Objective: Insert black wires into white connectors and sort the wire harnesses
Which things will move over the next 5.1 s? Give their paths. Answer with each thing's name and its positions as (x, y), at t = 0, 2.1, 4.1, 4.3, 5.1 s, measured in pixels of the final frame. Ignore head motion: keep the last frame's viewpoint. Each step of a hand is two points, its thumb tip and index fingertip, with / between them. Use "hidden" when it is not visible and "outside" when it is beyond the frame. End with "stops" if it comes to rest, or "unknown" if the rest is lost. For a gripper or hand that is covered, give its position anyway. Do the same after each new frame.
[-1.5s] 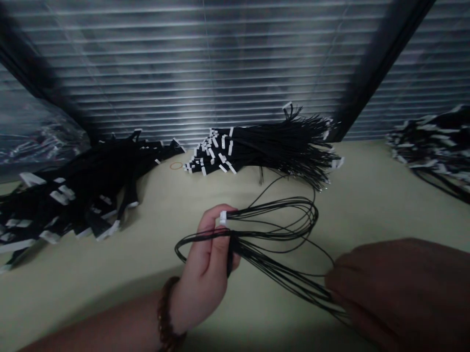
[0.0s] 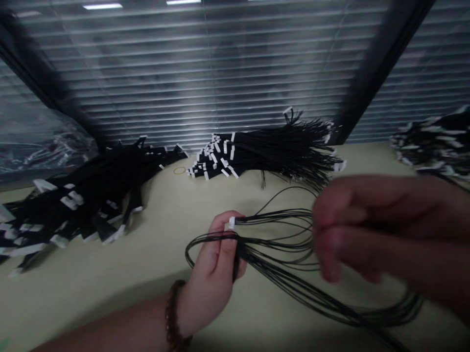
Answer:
black wire harness with white connector: (261, 245) (261, 250) (266, 250) (265, 251) (263, 257)
left hand: (235, 230)/(240, 222) (236, 233)/(244, 225) (241, 234)/(246, 226) (239, 234)/(245, 226) (244, 246)/(252, 235)

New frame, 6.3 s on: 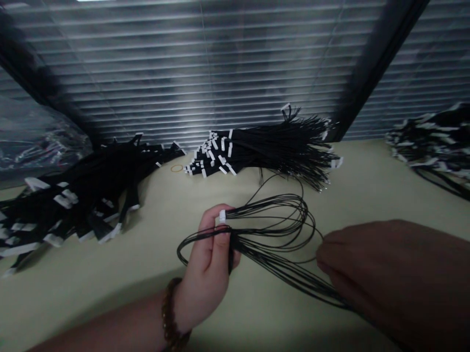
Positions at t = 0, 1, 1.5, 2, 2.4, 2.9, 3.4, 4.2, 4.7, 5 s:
black wire harness with white connector: (253, 237) (254, 245) (262, 244) (261, 246) (258, 253) (258, 253) (259, 255) (261, 251) (256, 251) (257, 249)
left hand: (232, 221)/(232, 215) (237, 235)/(244, 225) (238, 229)/(242, 220) (234, 233)/(240, 222) (233, 240)/(243, 227) (236, 240)/(243, 228) (242, 245)/(251, 233) (243, 236)/(249, 227) stops

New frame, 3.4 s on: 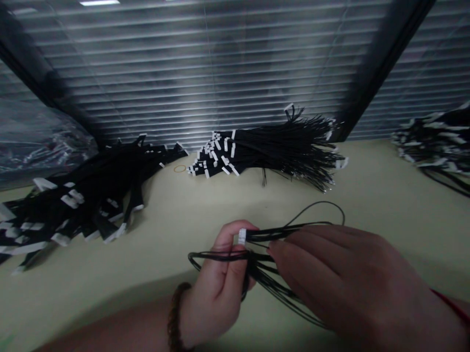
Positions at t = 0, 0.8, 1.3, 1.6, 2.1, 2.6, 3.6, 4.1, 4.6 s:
black wire harness with white connector: (264, 257) (266, 252) (261, 252) (261, 250) (269, 251) (266, 252) (265, 259) (263, 243) (256, 231)
left hand: (247, 246)/(256, 235) (248, 237)/(253, 228) (246, 238)/(252, 228) (244, 238)/(252, 228) (244, 234)/(251, 227) (240, 236)/(247, 228) (249, 248)/(260, 236) (244, 229)/(249, 220) (228, 221)/(229, 210)
right hand: (284, 261)/(279, 275) (281, 238)/(280, 242) (269, 268)/(275, 284) (271, 257)/(281, 276) (409, 117)/(347, 181) (293, 240)/(295, 249) (279, 255)/(281, 268) (287, 241)/(285, 245) unknown

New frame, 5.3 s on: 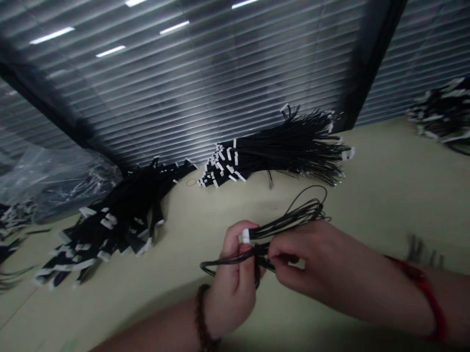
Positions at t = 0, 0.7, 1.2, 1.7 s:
black wire harness with white connector: (264, 246) (271, 245) (275, 246) (271, 248)
left hand: (250, 244)/(257, 232) (248, 240)/(257, 230) (248, 237)/(256, 229) (245, 235)/(250, 227)
right hand: (281, 258)/(282, 272) (285, 256)/(292, 274) unknown

